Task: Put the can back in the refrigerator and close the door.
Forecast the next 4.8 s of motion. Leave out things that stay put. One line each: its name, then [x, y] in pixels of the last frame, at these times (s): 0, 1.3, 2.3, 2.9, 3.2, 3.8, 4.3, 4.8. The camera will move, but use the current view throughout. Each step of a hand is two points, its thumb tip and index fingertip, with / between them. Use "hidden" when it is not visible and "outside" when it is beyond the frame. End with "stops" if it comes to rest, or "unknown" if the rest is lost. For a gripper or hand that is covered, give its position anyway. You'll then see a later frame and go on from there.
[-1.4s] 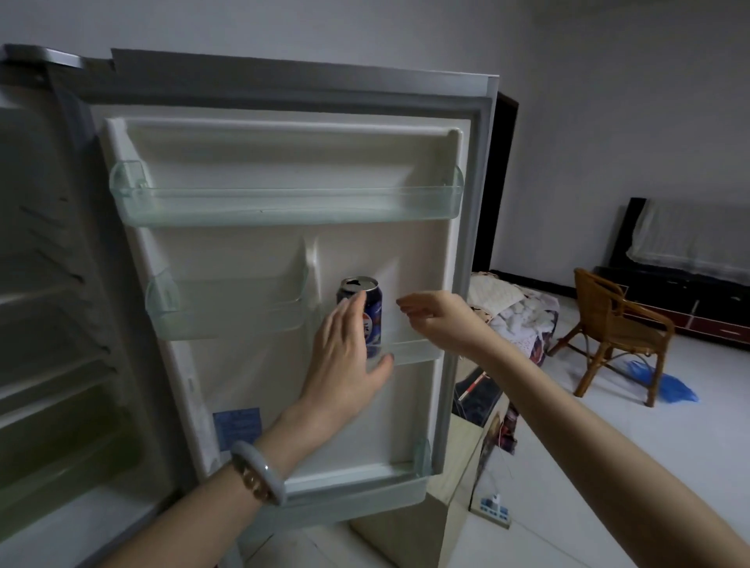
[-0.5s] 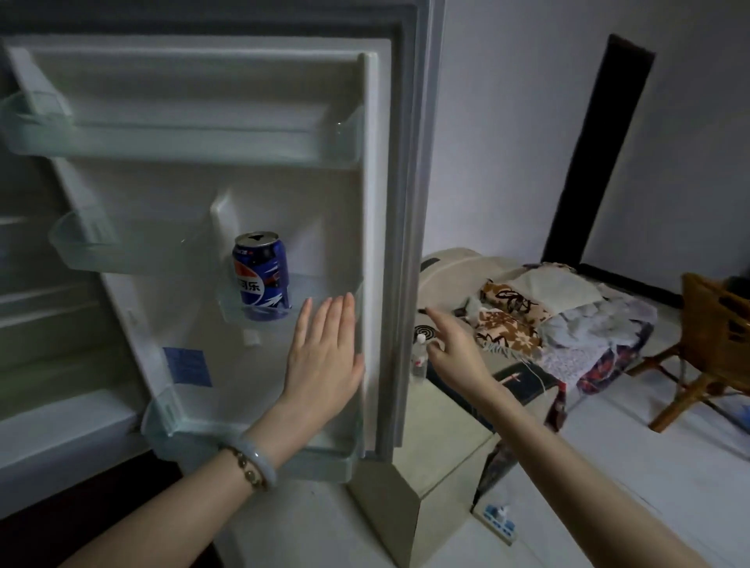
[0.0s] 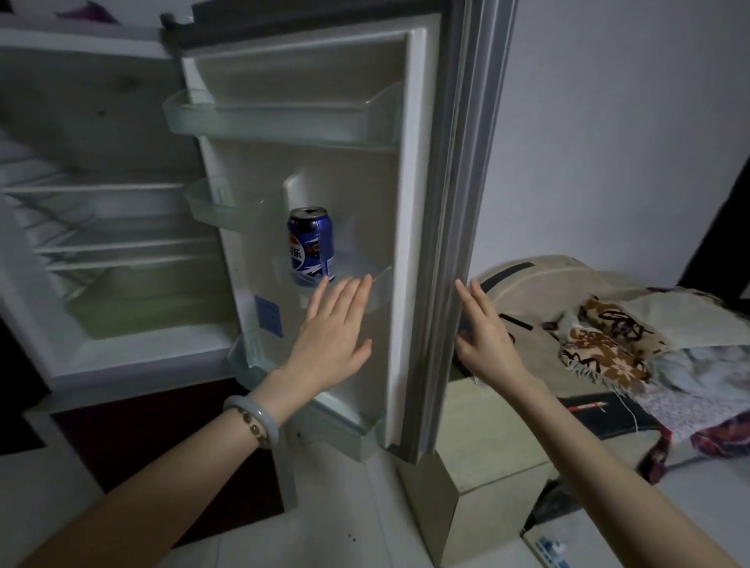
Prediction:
dark red refrigerator door: [328, 240] [112, 239] [10, 190] [14, 174] [12, 171] outside outside outside
left hand: [367, 340]/[362, 277] outside outside outside outside outside outside outside
right hand: [462, 332]/[459, 277] [94, 468]/[9, 420] outside outside outside outside outside outside/[22, 323]

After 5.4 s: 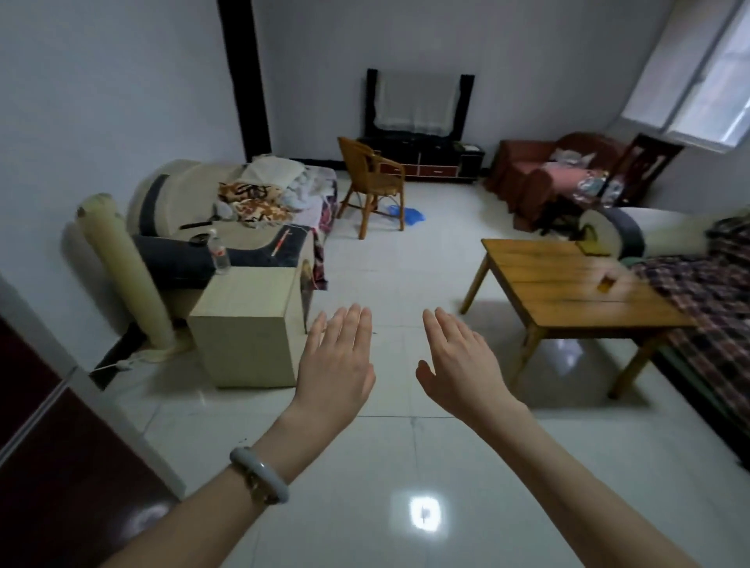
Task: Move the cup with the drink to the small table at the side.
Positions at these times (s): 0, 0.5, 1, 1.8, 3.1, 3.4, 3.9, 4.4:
left hand: [362, 377]/[355, 319] [553, 364]/[555, 313] [625, 312]/[625, 275] [693, 280]/[690, 255] [638, 253]/[624, 241] [625, 264]/[608, 254] [619, 281]/[601, 272] [622, 266]/[605, 263]
right hand: [421, 356]/[425, 302] [611, 361]/[628, 317] [682, 318]/[695, 290] [733, 275]/[740, 259] [666, 247]/[661, 237] [648, 261]/[641, 253] [624, 279]/[617, 273] [622, 264]/[615, 259]

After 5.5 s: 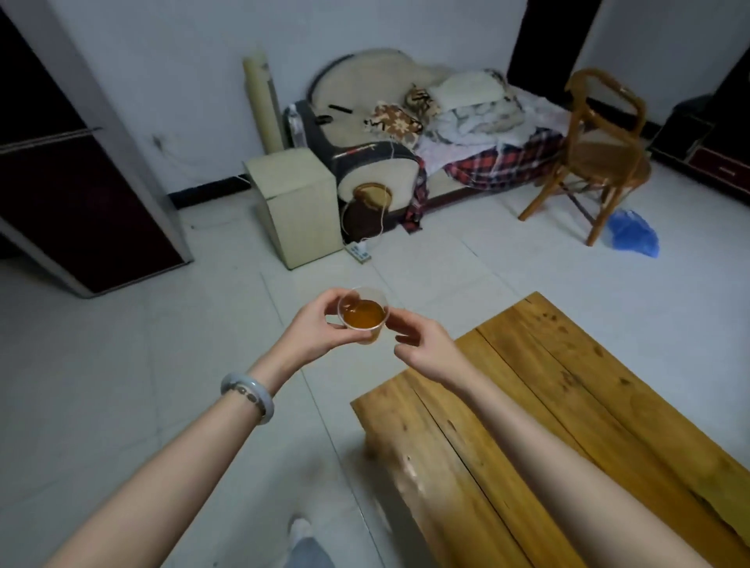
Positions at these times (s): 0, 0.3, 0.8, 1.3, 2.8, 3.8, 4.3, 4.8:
clear plastic cup with drink: [363, 314] [237, 273] [145, 233] [139, 150] [190, 78] [255, 93] [277, 139] [284, 161]
left hand: [373, 333]/[360, 296] [241, 291]/[234, 257] [152, 244]/[141, 219] [146, 160]/[134, 139] [187, 81]/[194, 75] [248, 98]/[260, 92] [271, 140]/[284, 137] [278, 164]/[290, 160]
right hand: [397, 349]/[379, 311] [277, 298]/[261, 282] [194, 253]/[176, 243] [181, 172]/[164, 163] [201, 92]/[198, 88] [256, 106]/[262, 104] [275, 146]/[281, 144] [281, 167]/[286, 165]

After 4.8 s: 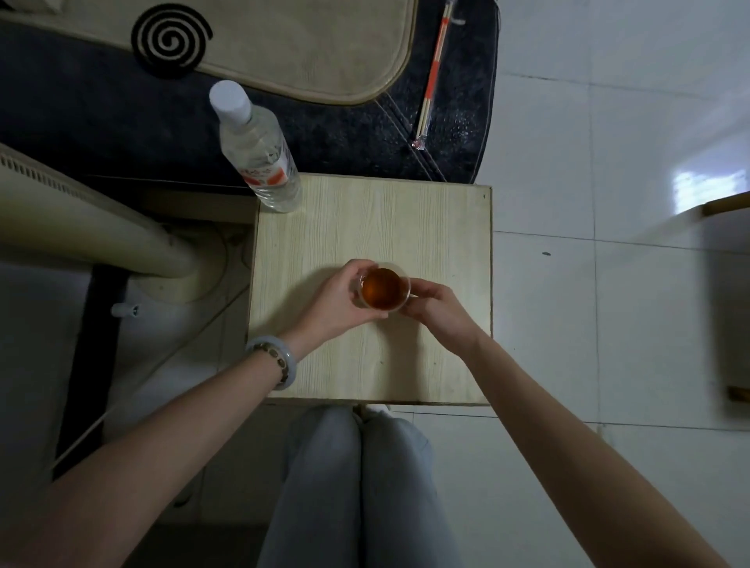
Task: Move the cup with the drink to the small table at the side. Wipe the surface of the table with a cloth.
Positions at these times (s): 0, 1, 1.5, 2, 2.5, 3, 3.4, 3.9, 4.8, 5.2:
left hand: [387, 315]/[379, 267] [449, 316]/[526, 94] unknown
right hand: [405, 311]/[387, 289] [641, 348]/[660, 210] unknown

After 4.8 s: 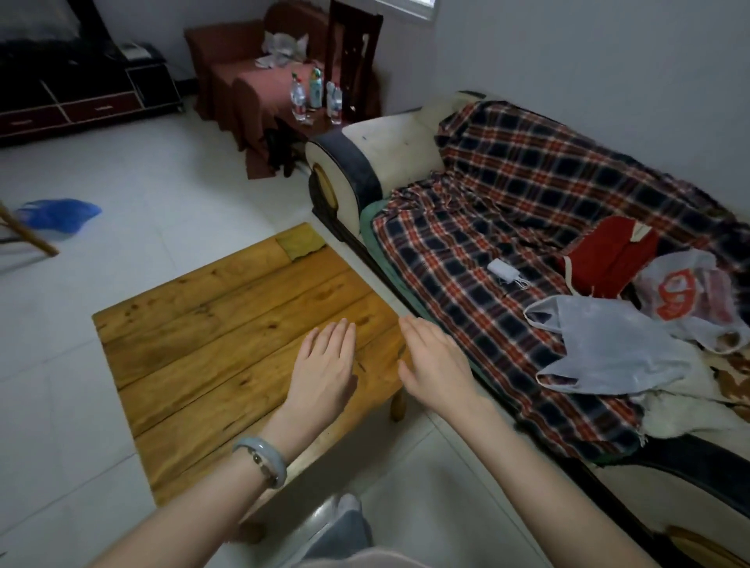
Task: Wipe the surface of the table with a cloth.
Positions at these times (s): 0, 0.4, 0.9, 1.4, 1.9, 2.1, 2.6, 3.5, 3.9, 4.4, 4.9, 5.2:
yellow-green cloth: [300, 241] [300, 241] [300, 241] [300, 241] [300, 241] [300, 241] [301, 243] [304, 233] [300, 264] [341, 340] [361, 352] [360, 350]
left hand: [345, 399]/[343, 338] [323, 325]/[311, 278] [319, 275]/[296, 244] [286, 269]/[270, 246] [293, 267]/[279, 252] [288, 258]/[273, 249] [293, 249]/[279, 240] [284, 252]/[279, 254] [286, 278]/[288, 275] [329, 355]/[321, 341] [352, 369]/[341, 354] [331, 360]/[318, 350]
right hand: [402, 367]/[403, 324] [361, 292]/[357, 256] [338, 243]/[325, 219] [321, 233]/[309, 216] [314, 252]/[307, 244] [310, 248]/[306, 237] [307, 229]/[310, 227] [298, 227]/[299, 227] [302, 244]/[302, 244] [349, 316]/[347, 311] [368, 331]/[365, 327] [360, 352]/[352, 335]

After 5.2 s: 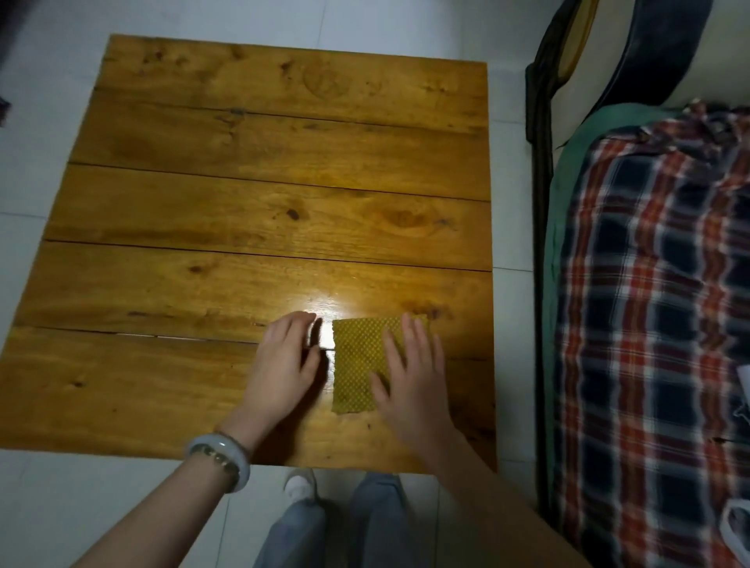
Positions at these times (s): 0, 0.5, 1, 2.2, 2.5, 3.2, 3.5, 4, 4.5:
yellow-green cloth: [377, 364] [379, 360] [346, 297] [371, 227] [350, 319] [355, 296] [255, 269] [305, 225] [373, 244]
left hand: [317, 345]/[314, 312] [306, 332]/[286, 291] [299, 320]/[274, 278] [298, 321]/[273, 272] [259, 327]/[241, 287] [234, 338]/[210, 289] [223, 349]/[195, 300] [236, 370]/[197, 307] [228, 333]/[206, 288]
right hand: [372, 369]/[386, 328] [352, 387]/[358, 340] [333, 322]/[329, 286] [342, 237]/[353, 207] [349, 339]/[335, 307] [344, 318]/[331, 288] [229, 293]/[227, 256] [275, 241]/[281, 207] [353, 262]/[351, 230]

